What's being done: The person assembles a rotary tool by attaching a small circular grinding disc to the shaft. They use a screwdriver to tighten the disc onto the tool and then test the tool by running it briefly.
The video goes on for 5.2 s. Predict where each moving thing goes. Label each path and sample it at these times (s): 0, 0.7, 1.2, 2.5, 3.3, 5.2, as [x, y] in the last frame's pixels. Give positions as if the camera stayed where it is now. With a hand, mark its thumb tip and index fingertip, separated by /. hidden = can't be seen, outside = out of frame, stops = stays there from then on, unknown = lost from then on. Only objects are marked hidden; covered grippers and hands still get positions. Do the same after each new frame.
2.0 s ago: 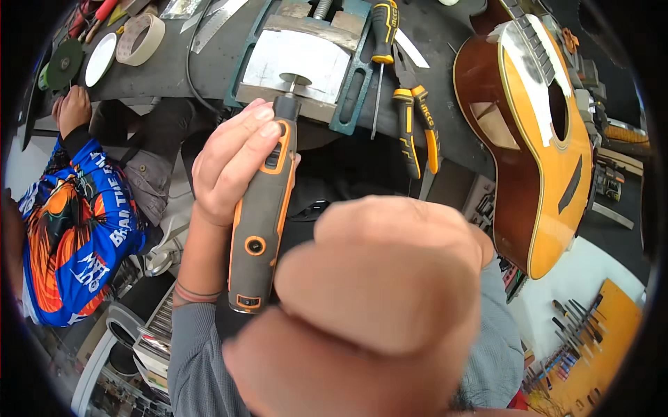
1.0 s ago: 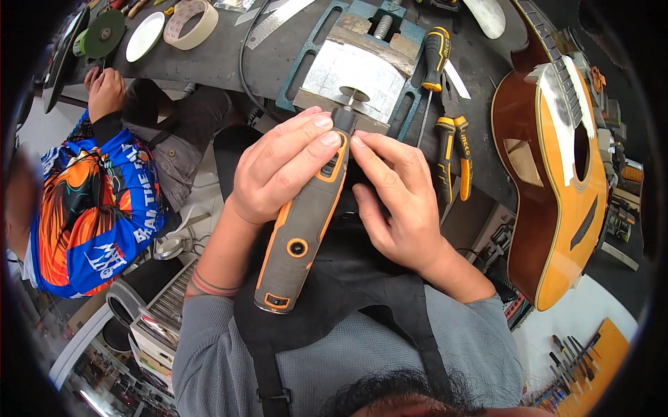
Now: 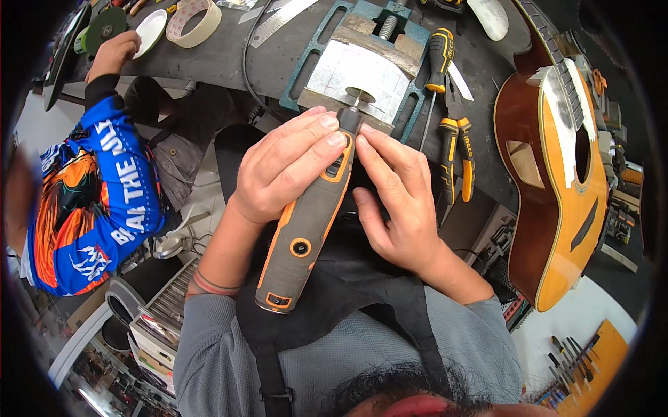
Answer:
grey and orange rotary tool: [313, 206] [307, 220] [311, 228] [293, 219] [299, 220] [305, 219]
right hand: [362, 191]/[354, 138] [359, 201]/[354, 148] [317, 296]/[317, 253] [346, 211]/[360, 155] [332, 213]/[343, 148] [337, 214]/[346, 147]

